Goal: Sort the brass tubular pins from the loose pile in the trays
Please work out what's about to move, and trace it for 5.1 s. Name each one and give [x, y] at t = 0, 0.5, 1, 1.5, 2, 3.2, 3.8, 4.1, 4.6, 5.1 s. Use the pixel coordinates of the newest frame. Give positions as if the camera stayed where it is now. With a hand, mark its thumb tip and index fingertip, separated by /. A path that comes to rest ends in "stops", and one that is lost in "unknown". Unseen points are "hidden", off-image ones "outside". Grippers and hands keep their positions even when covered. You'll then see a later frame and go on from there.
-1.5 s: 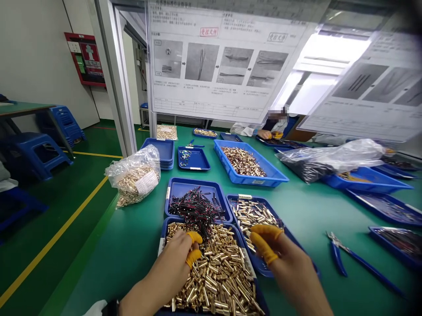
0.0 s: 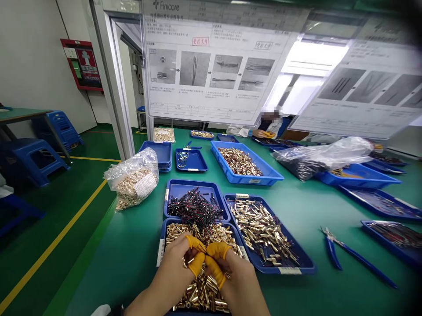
brass tube: [190, 261] [192, 251] [195, 242] [198, 241] [199, 248] [203, 252] [201, 253] [206, 264] hidden hidden
left hand: [199, 255]/[203, 260] [201, 248]/[199, 244] [188, 246]/[201, 237] [198, 244]/[201, 237] [197, 247]/[203, 244] [193, 253]/[205, 252] [191, 259]/[207, 252] [188, 267]/[201, 274] [201, 267]/[207, 258] [174, 260]/[191, 254]
right hand: [205, 262]/[205, 261] [207, 252]/[211, 252] [210, 247]/[210, 261] [209, 254]/[209, 264] [208, 257]/[206, 266] [220, 255]/[211, 254] [224, 262]/[217, 268] [207, 269]/[218, 282] [220, 253]/[225, 256] [210, 252]/[198, 253]

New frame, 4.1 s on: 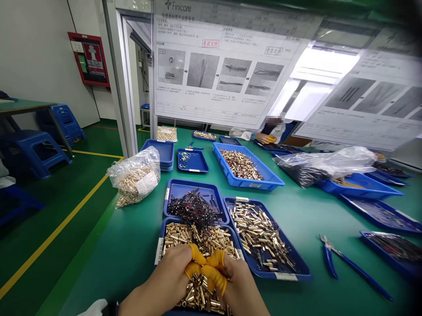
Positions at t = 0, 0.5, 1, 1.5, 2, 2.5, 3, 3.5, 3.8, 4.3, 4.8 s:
brass tube: hidden hidden hidden hidden hidden [194, 244] [194, 250] [200, 256] [204, 263] [204, 265] [212, 263]
left hand: [186, 266]/[198, 274] [198, 266]/[205, 259] [171, 259]/[188, 253] [195, 252]/[205, 254] [199, 257]/[201, 261] [195, 250]/[193, 241] [196, 255]/[197, 249] [196, 250]/[203, 258] [198, 259]/[203, 276] [196, 261]/[204, 267] [190, 266]/[198, 277]
right hand: [204, 269]/[215, 282] [218, 255]/[223, 257] [208, 253]/[195, 253] [209, 253]/[210, 249] [199, 257]/[200, 265] [198, 265]/[202, 261] [204, 260]/[197, 256] [203, 259]/[203, 264] [199, 264]/[206, 271] [206, 255]/[205, 264] [205, 265]/[201, 270]

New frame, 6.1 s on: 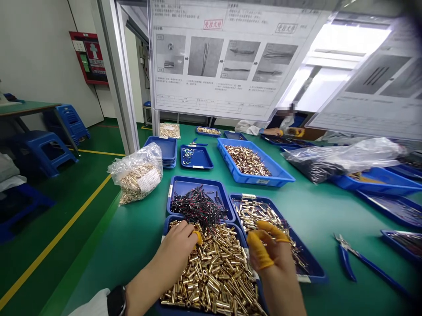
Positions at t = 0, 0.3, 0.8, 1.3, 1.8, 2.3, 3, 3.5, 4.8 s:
brass tube: hidden hidden hidden hidden [187, 257] [193, 236] [201, 244] [203, 247] [207, 257]
left hand: [178, 245]/[196, 251] [198, 239]/[201, 236] [192, 232]/[201, 226] [178, 266]/[197, 270] [203, 255]/[209, 257] [190, 239]/[202, 239] [203, 239]/[202, 240] [204, 241]/[204, 243] [206, 252]/[210, 256]
right hand: [253, 232]/[257, 224] [212, 254]/[209, 246] [211, 254]/[213, 253] [210, 255]/[214, 258] [203, 259]/[208, 264] [211, 255]/[213, 248] [208, 257]/[203, 256] [212, 255]/[203, 251] [215, 257]/[219, 271]

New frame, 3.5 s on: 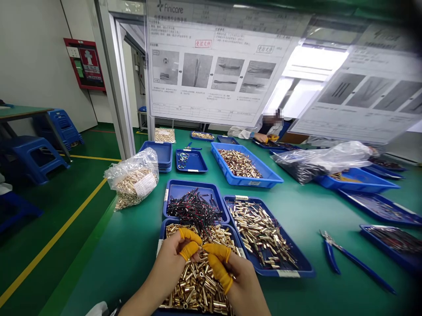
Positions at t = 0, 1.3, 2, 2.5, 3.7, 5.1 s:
brass tube: [199, 248] [204, 257] hidden hidden hidden hidden
brass tube: hidden hidden hidden hidden [176, 230] [199, 249]
left hand: [200, 242]/[200, 244] [202, 253]/[206, 256] [188, 246]/[195, 226] [184, 242]/[192, 243] [180, 233]/[182, 234] [192, 248]/[204, 250]
right hand: [208, 255]/[200, 252] [211, 258]/[215, 271] [241, 233]/[248, 232] [222, 245]/[220, 236] [202, 260]/[210, 258] [204, 259]/[202, 267]

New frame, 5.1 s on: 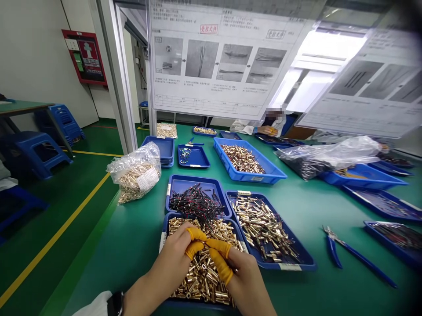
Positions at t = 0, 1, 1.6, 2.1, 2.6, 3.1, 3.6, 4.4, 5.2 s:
brass tube: [202, 242] [209, 251] hidden hidden hidden hidden hidden hidden hidden
brass tube: hidden hidden hidden hidden hidden hidden hidden [184, 245] [199, 236]
thin black wire piece: hidden hidden hidden hidden hidden hidden [214, 233] [204, 243] [205, 240]
left hand: [194, 241]/[207, 243] [194, 253]/[206, 258] [207, 258]/[208, 256] unknown
right hand: [207, 252]/[205, 260] [209, 252]/[213, 258] [215, 251]/[210, 253] unknown

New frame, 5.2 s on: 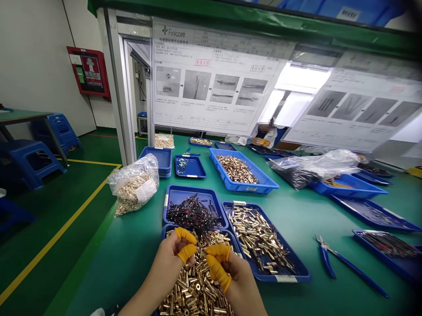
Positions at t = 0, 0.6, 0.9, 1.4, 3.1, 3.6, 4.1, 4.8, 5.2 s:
brass tube: [197, 248] [197, 253] [203, 262] [199, 252] hidden hidden hidden hidden hidden
left hand: [197, 246]/[194, 244] [195, 255]/[199, 254] [196, 266]/[204, 272] [193, 255]/[197, 253] [190, 265]/[194, 269] [186, 278]/[195, 265] [188, 265]/[198, 262] unknown
right hand: [202, 260]/[203, 260] [204, 260]/[206, 259] [203, 259]/[208, 269] [211, 258]/[207, 255] [206, 209]/[200, 210] [206, 212]/[197, 209] [181, 195]/[180, 192] [179, 195]/[179, 194] [172, 196]/[173, 196]

